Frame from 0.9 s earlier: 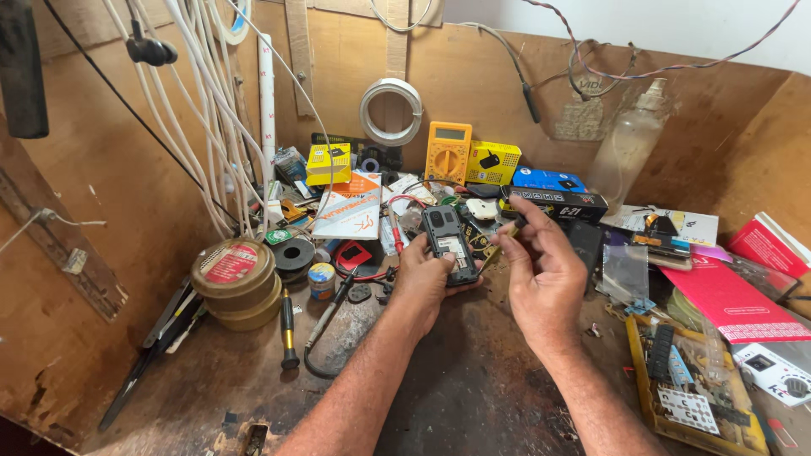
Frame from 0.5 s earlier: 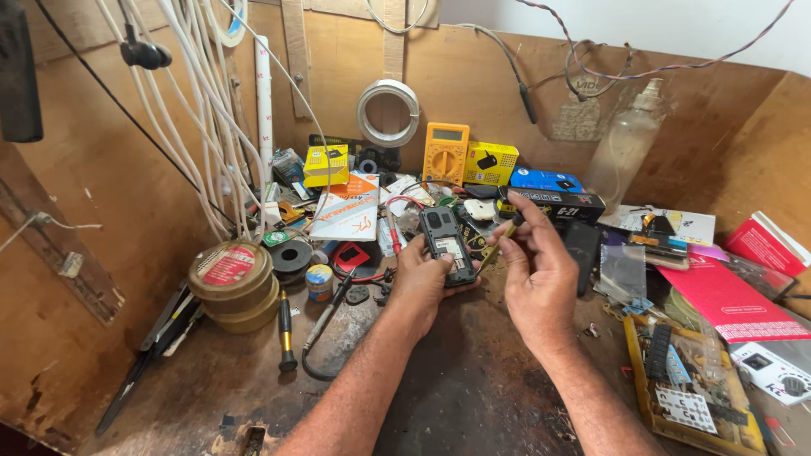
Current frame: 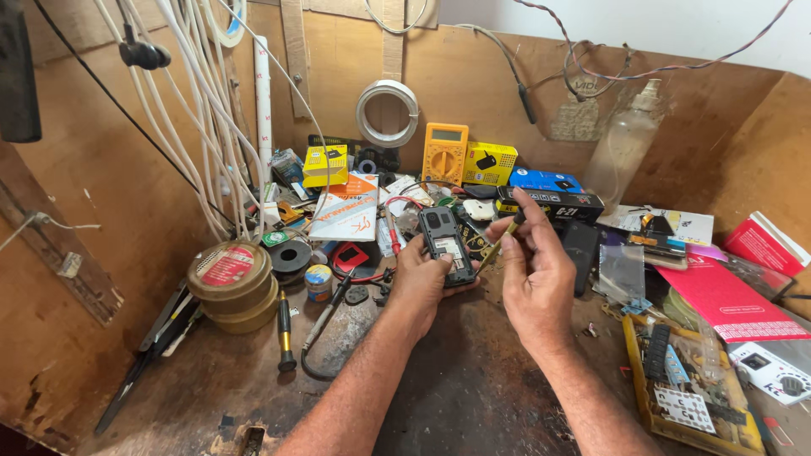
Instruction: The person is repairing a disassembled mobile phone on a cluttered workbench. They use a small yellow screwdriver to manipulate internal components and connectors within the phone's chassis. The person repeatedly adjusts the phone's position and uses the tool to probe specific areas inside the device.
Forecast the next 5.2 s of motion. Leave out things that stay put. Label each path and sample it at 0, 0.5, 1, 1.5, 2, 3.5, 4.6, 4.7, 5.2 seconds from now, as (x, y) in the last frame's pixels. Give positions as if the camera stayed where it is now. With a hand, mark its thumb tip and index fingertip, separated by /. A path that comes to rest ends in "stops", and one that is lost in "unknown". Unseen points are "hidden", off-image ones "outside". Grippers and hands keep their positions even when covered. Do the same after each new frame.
black mobile phone with open back: (446, 246) (446, 245) (447, 248) (462, 233) (480, 237) (434, 239) (468, 251) (467, 254) (456, 249)
small yellow and black screwdriver: (499, 244) (500, 245) (510, 241) (541, 247) (542, 248) (533, 232) stops
left hand: (449, 256)/(449, 234) (450, 257)/(449, 234) (453, 266)/(449, 236) (472, 247)/(469, 224) (475, 251)/(474, 232) (435, 236)/(442, 231) (474, 241)/(459, 234) (474, 245)/(461, 230) (460, 240)/(469, 234)
right hand: (503, 238)/(516, 196) (492, 238)/(516, 197) (503, 243)/(529, 193) (540, 238)/(564, 203) (542, 237)/(566, 202) (483, 291)/(529, 241) (513, 271)/(512, 251) (502, 259)/(504, 242) (502, 261)/(505, 242)

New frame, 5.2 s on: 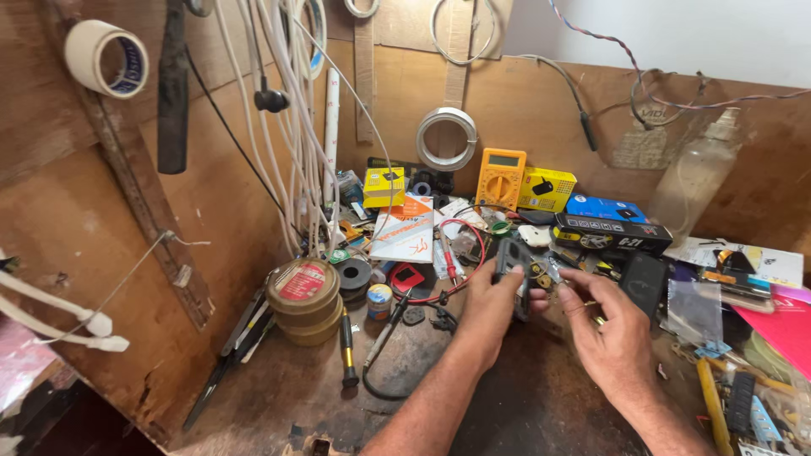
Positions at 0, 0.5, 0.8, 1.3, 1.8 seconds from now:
black mobile phone with open back: (513, 276) (547, 292) (546, 287) (535, 289) (550, 299)
left hand: (517, 268)/(526, 262) (556, 310)/(548, 291) (528, 282)/(508, 264) (515, 254)/(513, 263) (545, 284)/(520, 275)
right hand: (563, 293)/(567, 273) (564, 297)/(572, 263) (574, 294)/(582, 269) (558, 316)/(569, 294) (574, 304)/(583, 285)

